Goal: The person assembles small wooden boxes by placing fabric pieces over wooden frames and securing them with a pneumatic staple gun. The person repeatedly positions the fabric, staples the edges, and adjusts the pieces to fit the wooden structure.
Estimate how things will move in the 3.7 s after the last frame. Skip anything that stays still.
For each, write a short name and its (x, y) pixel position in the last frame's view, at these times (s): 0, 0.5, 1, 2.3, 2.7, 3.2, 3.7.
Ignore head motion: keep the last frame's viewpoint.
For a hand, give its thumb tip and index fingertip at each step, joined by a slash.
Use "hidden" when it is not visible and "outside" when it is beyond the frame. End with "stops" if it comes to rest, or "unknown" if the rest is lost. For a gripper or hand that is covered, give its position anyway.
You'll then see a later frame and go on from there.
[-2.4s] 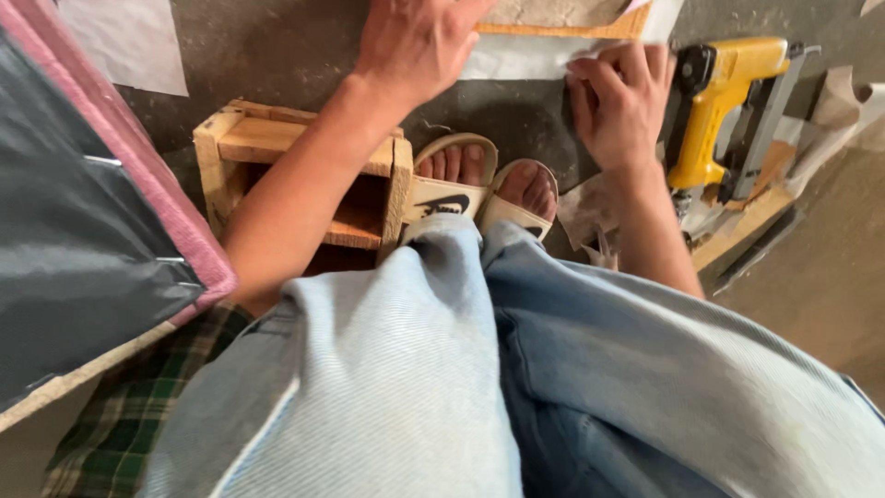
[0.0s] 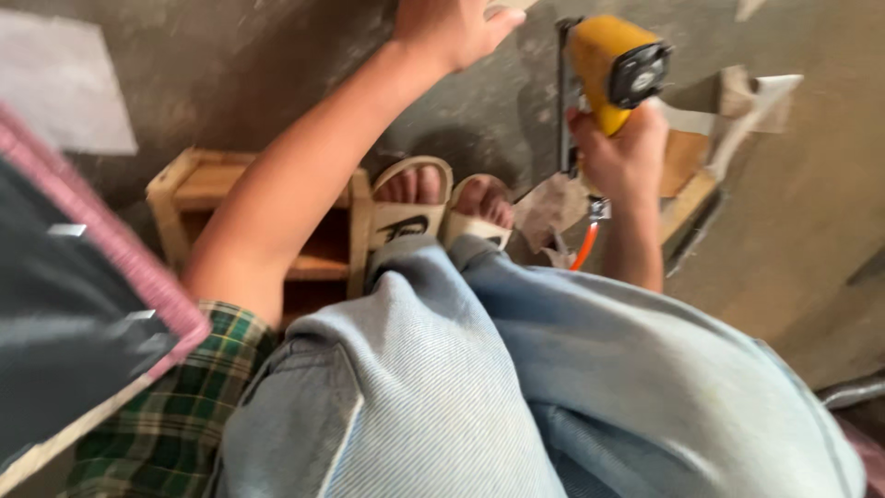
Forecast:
yellow pneumatic staple gun: (608, 90) (599, 53) (603, 126) (599, 125) (531, 104) (614, 87) (666, 95)
fabric-wrapped wooden board: hidden hidden (510, 28) (483, 46) (480, 44) (476, 93) (489, 84)
right hand: (579, 112)/(588, 89) (572, 77)/(579, 69) (578, 131)/(592, 111) (572, 143)/(588, 139) (517, 131)/(531, 126) (587, 123)/(637, 75) outside/(550, 2)

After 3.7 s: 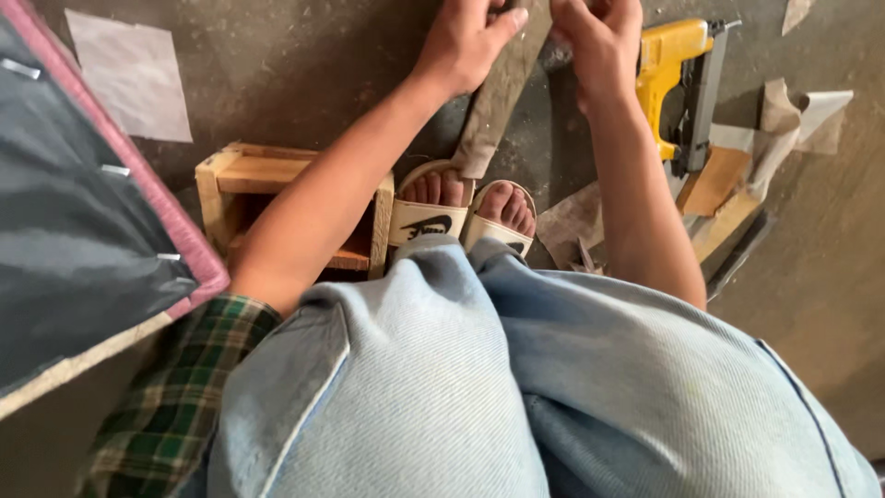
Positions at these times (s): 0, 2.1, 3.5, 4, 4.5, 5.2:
yellow pneumatic staple gun: (673, 83) (673, 83) (547, 34) (643, 41) stops
fabric-wrapped wooden board: (506, 76) (489, 92) (498, 87) (498, 93) (506, 71) (502, 75)
left hand: (521, 14)/outside (488, 69)/(492, 21) (489, 90)/(500, 33) (501, 106)/(512, 78) (489, 64)/(478, 17) (503, 30)/(511, 10)

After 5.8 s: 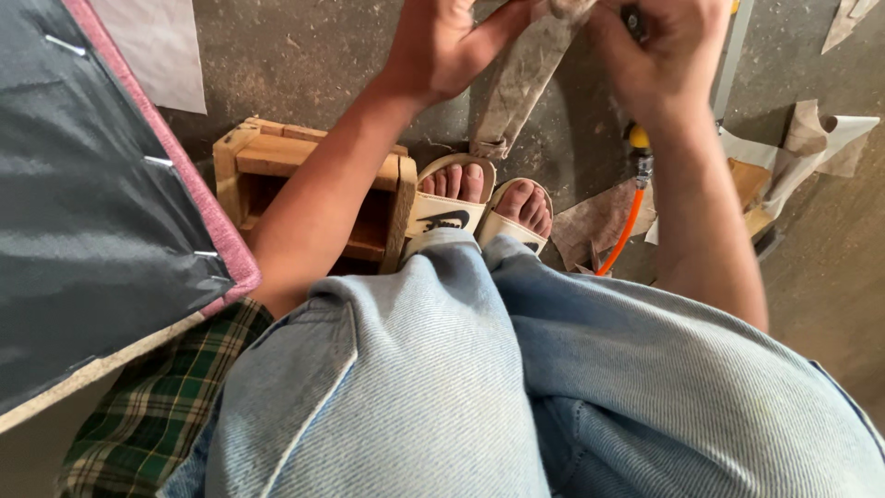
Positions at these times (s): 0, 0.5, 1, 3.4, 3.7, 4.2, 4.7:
fabric-wrapped wooden board: (526, 72) (520, 83) (521, 82) outside stops
bare wooden board: (758, 221) hidden hidden (704, 239) (704, 246) (734, 286) (702, 226)
large beige fabric piece with white backing: (813, 149) (813, 149) (813, 149) (813, 149) (825, 189) (807, 223) (763, 187)

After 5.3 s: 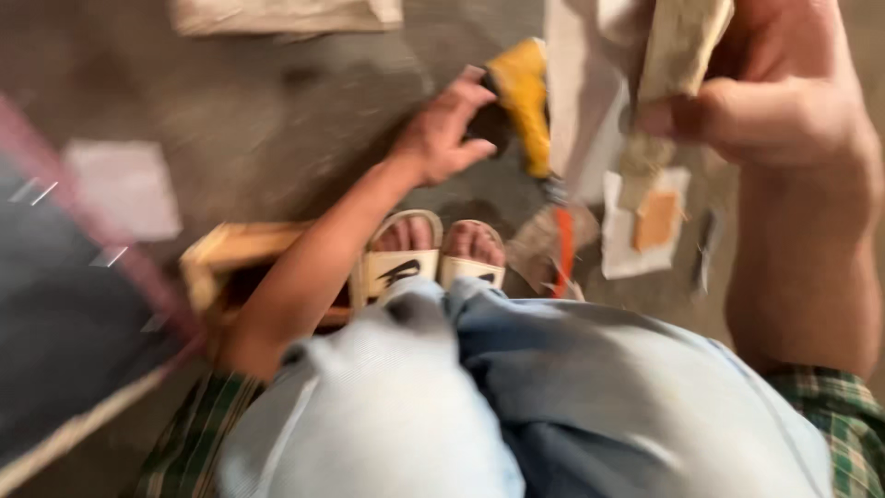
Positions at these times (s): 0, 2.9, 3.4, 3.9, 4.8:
yellow pneumatic staple gun: (523, 104) (523, 104) (523, 104) (523, 104) (545, 126)
bare wooden board: (671, 83) (432, 115) (451, 118) (468, 121) (466, 113)
large beige fabric piece with white backing: (588, 90) (442, 143) (456, 145) (468, 147) (467, 140)
right hand: (670, 116)/(662, 41) (513, 151)/(526, 88) unknown

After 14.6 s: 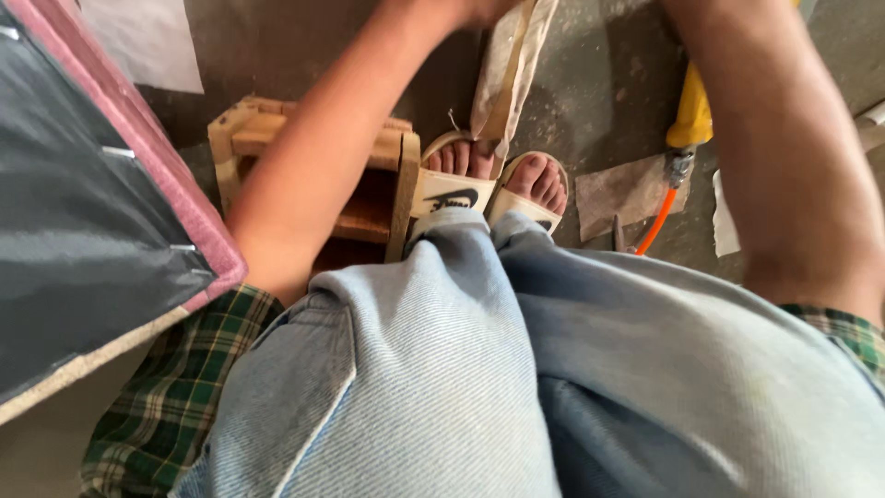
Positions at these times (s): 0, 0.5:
yellow pneumatic staple gun: (698, 90) (725, 42)
right hand: (578, 24)/(590, 27) (661, 94)/(710, 74)

